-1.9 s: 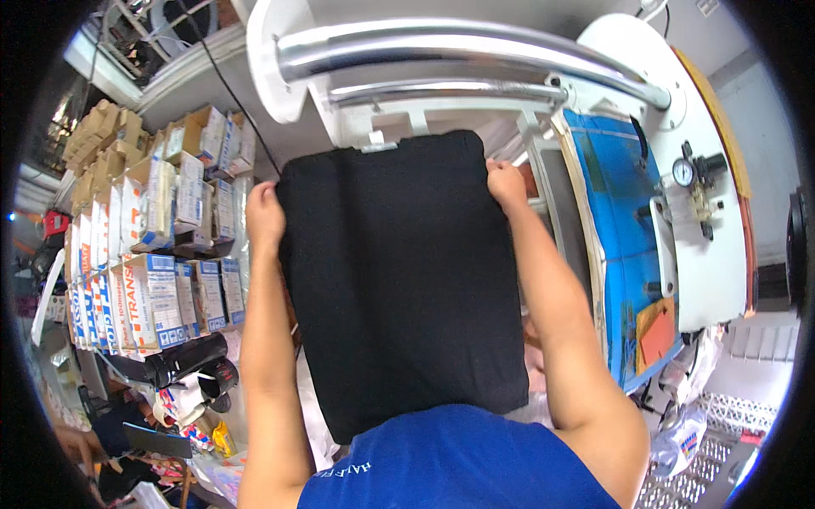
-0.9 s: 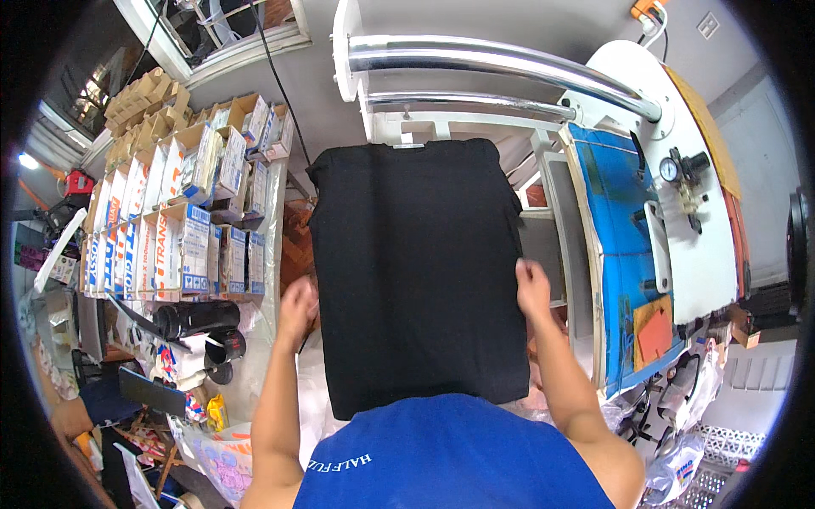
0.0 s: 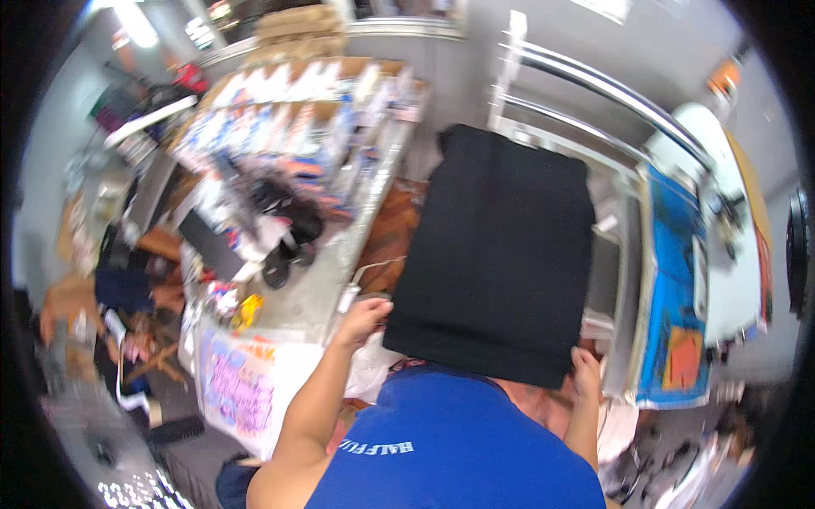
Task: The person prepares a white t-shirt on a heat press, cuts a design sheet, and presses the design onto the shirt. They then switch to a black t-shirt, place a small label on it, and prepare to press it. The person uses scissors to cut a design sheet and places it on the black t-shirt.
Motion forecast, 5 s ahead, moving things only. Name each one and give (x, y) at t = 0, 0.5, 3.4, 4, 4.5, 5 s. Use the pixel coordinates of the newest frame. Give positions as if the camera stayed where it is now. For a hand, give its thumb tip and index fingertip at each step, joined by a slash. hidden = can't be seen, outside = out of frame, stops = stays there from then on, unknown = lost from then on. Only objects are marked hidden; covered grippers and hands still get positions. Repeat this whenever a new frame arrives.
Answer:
large transfer sheet with purple cartoon design: (248, 388) (248, 388) (483, 290) (513, 275) (512, 282) (513, 289)
left hand: (390, 306)/(393, 308) (383, 310)/(381, 309) (468, 289)/(488, 273) (515, 276)/(520, 254) (498, 341)/(510, 321) (503, 340)/(513, 335)
right hand: (573, 350)/(569, 352) (581, 344)/(583, 349) (762, 378)/(771, 353) (512, 389)/(509, 376) (511, 391)/(509, 379) (509, 374)/(508, 365)

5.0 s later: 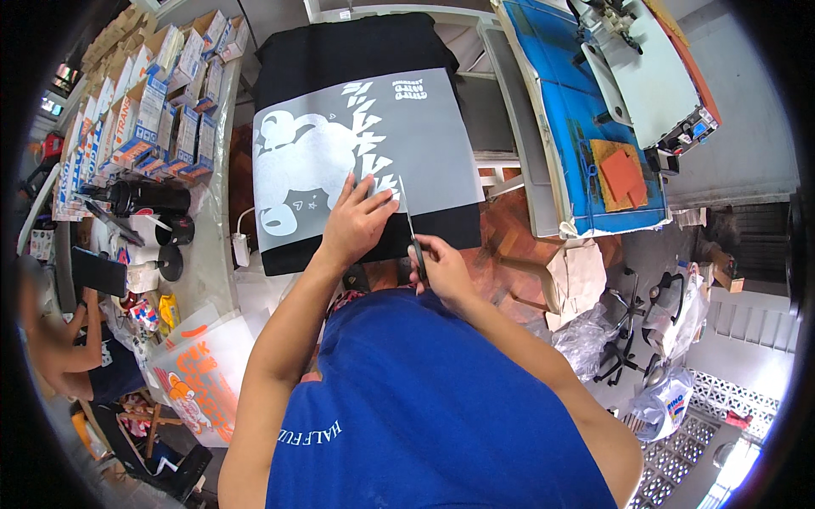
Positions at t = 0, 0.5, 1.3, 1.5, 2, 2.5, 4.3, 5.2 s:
large transfer sheet with purple cartoon design: (363, 153) (359, 167) (336, 179) (328, 180) (193, 252) (202, 382) (194, 378) (194, 378)
black-handled scissors: (413, 237) (414, 207) (410, 160) (410, 152) (437, 129) (391, 122) (378, 236) (376, 224)
small transfer label with white lettering: hidden hidden hidden hidden (439, 154) (390, 125) (336, 168) (339, 181)
left hand: (385, 214)/(394, 203) (386, 223)/(397, 208) (386, 238)/(396, 225) (384, 235)/(394, 223) (197, 339)/(194, 336) (237, 467)/(242, 472) (351, 202)/(354, 191) (353, 214)/(357, 202)
right hand: (409, 248)/(409, 240) (412, 217)/(408, 211) (403, 158)/(402, 160) (401, 147)/(401, 151) (435, 150)/(442, 118) (401, 139)/(401, 107) (372, 249)/(374, 241) (367, 229)/(370, 227)

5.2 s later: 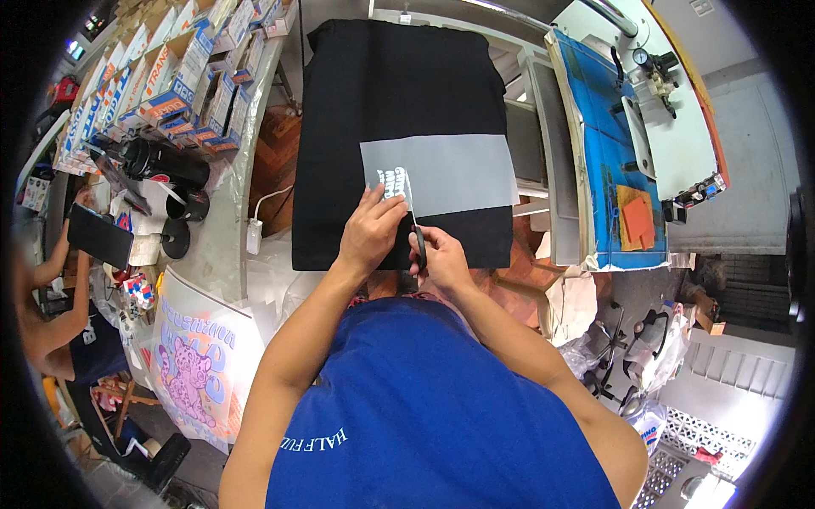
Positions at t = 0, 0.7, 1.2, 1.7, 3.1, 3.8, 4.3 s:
black-handled scissors: (416, 229) (459, 202) (473, 156) (508, 157) (475, 194) (443, 230) (442, 221)
small transfer label with white lettering: (388, 181) (384, 186) (396, 179) (381, 82) (456, 109) (400, 120) (405, 114)
left hand: (396, 216)/(403, 205) (383, 220)/(384, 204) (360, 240)/(335, 195) (374, 103)/(380, 88) (470, 128)/(472, 118) (386, 127)/(399, 107) (390, 125)/(400, 103)
right hand: (410, 233)/(407, 231) (440, 216)/(449, 202) (439, 162)/(456, 149) (469, 200)/(473, 158) (449, 216)/(458, 186) (428, 256)/(426, 222) (425, 247)/(425, 215)

